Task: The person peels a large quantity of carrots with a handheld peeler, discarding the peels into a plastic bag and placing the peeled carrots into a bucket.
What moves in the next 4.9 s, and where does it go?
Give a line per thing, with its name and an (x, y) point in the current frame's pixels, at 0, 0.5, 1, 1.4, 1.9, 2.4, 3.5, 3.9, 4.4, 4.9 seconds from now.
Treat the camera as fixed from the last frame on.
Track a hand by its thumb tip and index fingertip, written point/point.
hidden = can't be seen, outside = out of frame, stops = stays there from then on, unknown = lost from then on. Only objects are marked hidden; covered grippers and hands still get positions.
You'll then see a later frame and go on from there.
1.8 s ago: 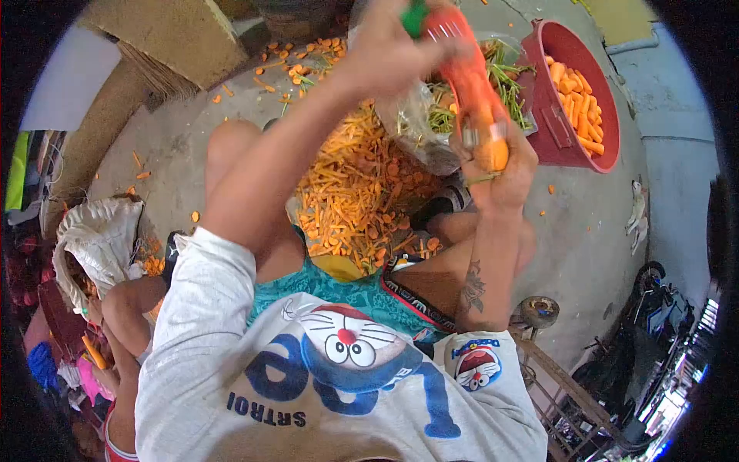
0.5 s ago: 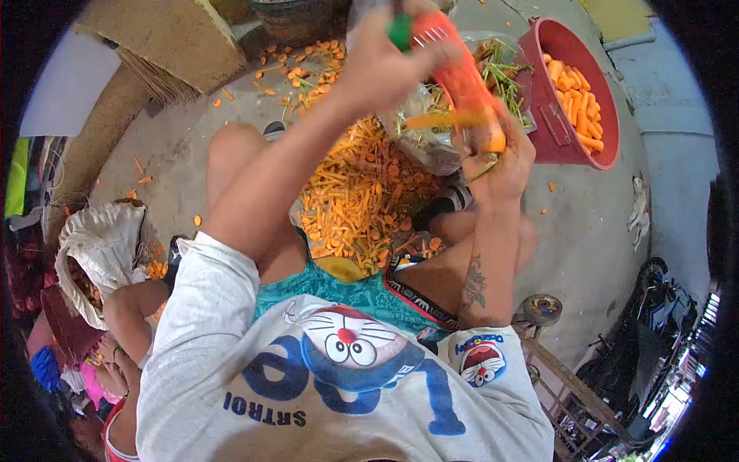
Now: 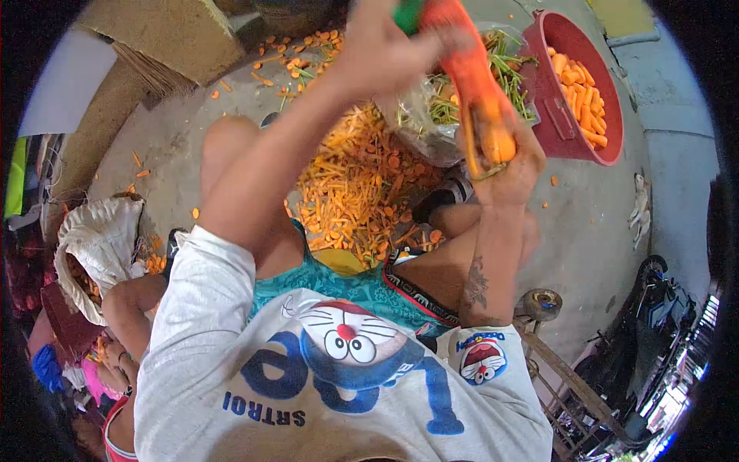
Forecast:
orange plastic peeler: (466, 64) (429, 14) (485, 102) (415, 99) (394, 95) (455, 62) (366, 61) (356, 58) (391, 19) (429, 37)
green-handled knife: (408, 14) (421, 32) (434, 52) (430, 43) (414, 46) (462, 71) (378, 10) (364, 4) outside outside
carrot with short stem: (494, 133) (490, 111) (497, 136) (499, 109) (520, 92) (489, 91) hidden hidden hidden hidden
carrot with long stems: hidden hidden hidden hidden hidden hidden hidden hidden (470, 80) (468, 112)
left hand: (468, 38)/(452, 21) outside (478, 52)/(465, 33) (426, 58)/(420, 41) (411, 61)/(406, 48) (443, 81)/(437, 60) (368, 24)/(361, 17) (357, 20)/(350, 11) (391, 6)/(380, 3) (431, 23)/(421, 13)
right hand: (515, 107)/(482, 81) (517, 109)/(480, 84) (518, 100)/(487, 77) (511, 99)/(486, 90) (547, 103)/(531, 80) (497, 97)/(501, 80) (441, 68)/(444, 56) (446, 51)/(452, 47) (494, 66)/(478, 59) (490, 93)/(461, 69)

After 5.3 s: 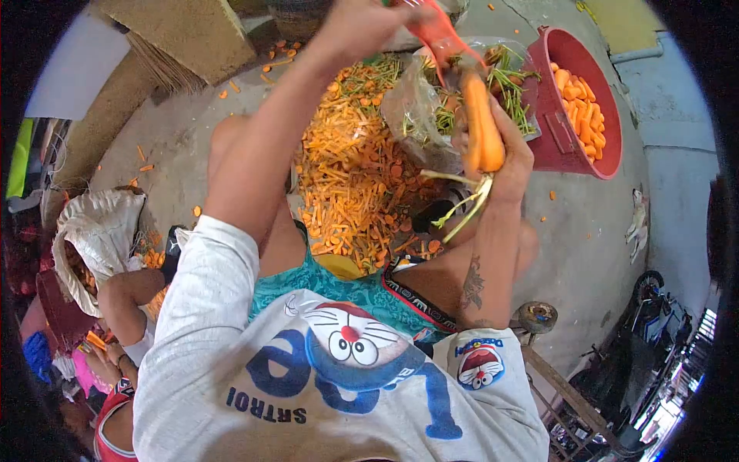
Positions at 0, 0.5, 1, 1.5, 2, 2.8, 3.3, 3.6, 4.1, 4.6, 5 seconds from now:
orange plastic peeler: (439, 35) (446, 51) (450, 62) (383, 48) (423, 61) (434, 31) (442, 43) (418, 11) (445, 50) (423, 19) (426, 22)
green-handled knife: (398, 7) (397, 11) (406, 11) (379, 15) (399, 16) (391, 11) (385, 7) hidden hidden hidden hidden
carrot with long stems: (483, 125) (489, 113) (468, 96) (509, 87) (511, 101) (480, 111) (483, 106) (484, 107) (475, 118) (479, 110) (481, 115)
left hand: (429, 9)/(419, 4) (450, 42)/(439, 22) (453, 38)/(439, 38) (396, 27)/(385, 14) (429, 43)/(421, 34) (423, 2)/outside (442, 18)/(430, 16) outside (443, 14)/(429, 16) outside outside
right hand: (502, 112)/(473, 91) (509, 107)/(479, 85) (515, 102)/(487, 80) (521, 97)/(506, 86) (518, 100)/(497, 83) (503, 107)/(475, 86) (508, 113)/(475, 86) (508, 107)/(473, 80) (500, 108)/(472, 84) (499, 109)/(468, 82) (505, 111)/(469, 88)

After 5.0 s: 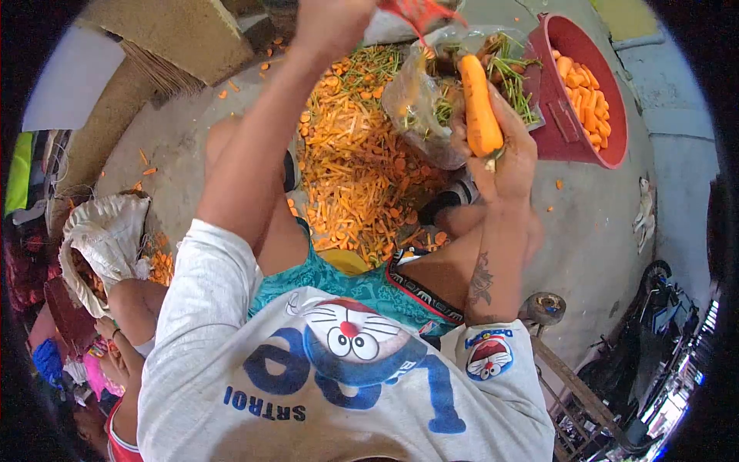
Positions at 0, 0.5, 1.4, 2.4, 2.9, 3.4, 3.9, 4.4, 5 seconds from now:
orange plastic peeler: (418, 12) (438, 44) (389, 101) (234, 34) (222, 46) (246, 32) (234, 38) (232, 37) hidden
green-handled knife: hidden (376, 8) hidden hidden (177, 34) (197, 28) (219, 23) (221, 23) (435, 57)
carrot with long stems: (479, 106) (490, 105) (415, 23) (298, 39) (282, 43) (235, 52) (237, 39) (240, 29) (438, 43)
left hand: outside (433, 3)/outside (399, 62)/(394, 50) (231, 9)/(222, 13) (241, 17)/(235, 18) (246, 13)/(240, 12) (233, 21)/(230, 26) (228, 35)/(228, 22) (403, 68)/(403, 48)
right hand: (505, 101)/(467, 78) (508, 89)/(481, 75) (480, 82)/(476, 79) (328, 71)/(333, 74) (319, 80)/(318, 71) (353, 121)/(357, 119) (294, 97)/(296, 89) (301, 80)/(303, 81) (450, 60)/(452, 60)

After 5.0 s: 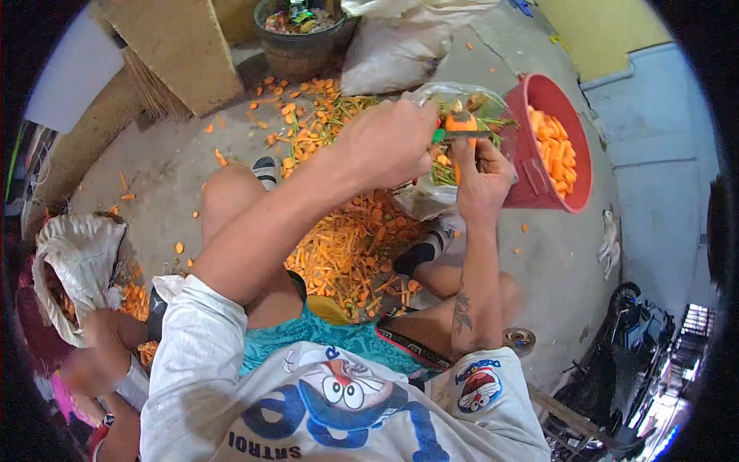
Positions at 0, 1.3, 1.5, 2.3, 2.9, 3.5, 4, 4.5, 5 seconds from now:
orange plastic peeler: hidden (425, 198) (370, 179) (337, 144) (412, 100) (460, 143) (445, 109) (477, 189) (452, 119)
green-handled knife: (443, 135) (460, 159) (413, 134) (373, 89) (393, 66) (441, 97) (406, 80) (461, 137) (445, 116)
carrot with long stems: (462, 139) (506, 204) (536, 188) hidden hidden hidden hidden hidden hidden
tapered carrot: hidden hidden hidden hidden (481, 155) (470, 200) (478, 192) (480, 213) (478, 196)
left hand: (415, 144)/(415, 124) (442, 159)/(433, 152) (390, 152)/(383, 147) (347, 106)/(343, 101) (415, 86)/(400, 79) (468, 134)/(462, 120) (450, 87)/(441, 89) (478, 158)/(472, 140) (449, 90)/(443, 89)
right hand: (456, 139)/(454, 136) (493, 191)/(490, 171) (538, 190)/(535, 168) (431, 121)/(431, 112) (496, 145)/(481, 138) (488, 183)/(463, 164) (497, 193)/(475, 171) (496, 188)/(478, 165) (497, 189)/(475, 171)

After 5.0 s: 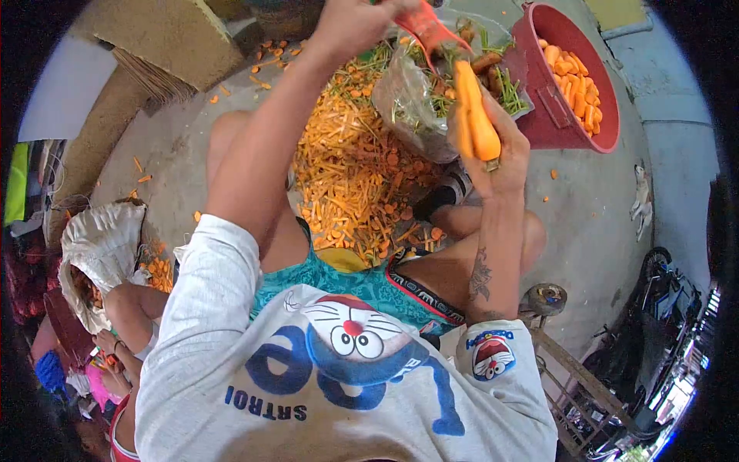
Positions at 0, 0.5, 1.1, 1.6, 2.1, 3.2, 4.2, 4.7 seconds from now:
orange plastic peeler: (426, 28) (445, 45) (427, 25) (447, 47) (475, 78) (416, 100) (383, 121) (347, 62)
green-handled knife: (416, 24) (393, 7) outside (397, 15) (422, 36) (428, 56) (425, 73) (357, 6)
tapered carrot: (477, 112) (486, 108) (483, 115) (489, 110) (498, 132) (484, 102) (499, 121) hidden
left hand: outside (440, 27)/(425, 19) outside/(402, 3) (442, 34)/(430, 25) (470, 63)/(464, 48) (421, 72)/(417, 56) (408, 88)/(402, 78) (348, 21)/(340, 15)
right hand: (497, 102)/(469, 84) (504, 106)/(470, 84) (500, 106)/(470, 86) (507, 100)/(478, 83) (514, 104)/(488, 83) (503, 98)/(470, 87) (504, 133)/(483, 108) (486, 38)/(472, 36)

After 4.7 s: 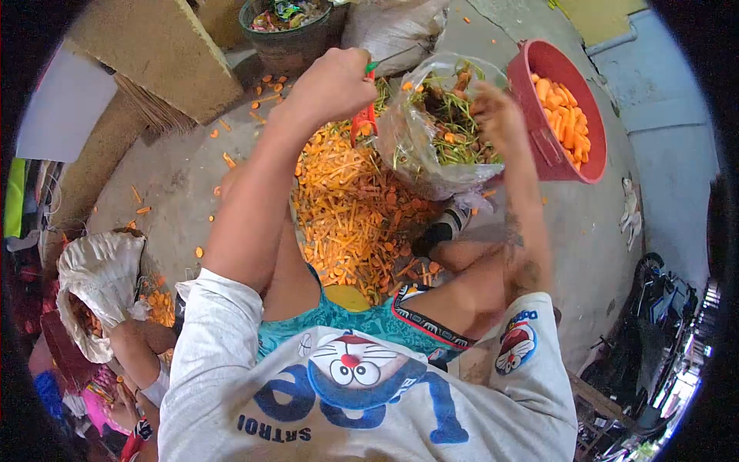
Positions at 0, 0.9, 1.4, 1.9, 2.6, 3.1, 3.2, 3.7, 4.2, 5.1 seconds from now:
orange plastic peeler: (364, 121) (369, 107) (372, 99) (406, 129) (443, 97) (439, 86) (473, 136) (463, 114) (468, 129) (453, 105)
green-handled knife: (374, 65) (366, 99) (365, 56) (417, 93) (395, 56) (389, 66) (439, 98) (418, 83) (428, 96) (403, 82)
stubby carrot: hidden (412, 93) (416, 96) (462, 124) (502, 160) (493, 172) stops
left hand: (366, 80)/(357, 72) (361, 104)/(356, 89) (371, 70)/(365, 57) (409, 104)/(404, 86) (439, 82)/(426, 80) (430, 64)/(414, 59) (455, 93)/(428, 83) (465, 103)/(454, 98) (470, 118)/(453, 109) (451, 90)/(441, 88)
right hand: (487, 90)/(474, 87) (402, 96)/(407, 91) (414, 89)/(421, 84) (481, 111)/(472, 98) (514, 151)/(505, 133) (510, 167)/(488, 155) (510, 157)/(490, 141) (510, 159)/(487, 142) (509, 160)/(483, 139) (510, 165)/(482, 148)

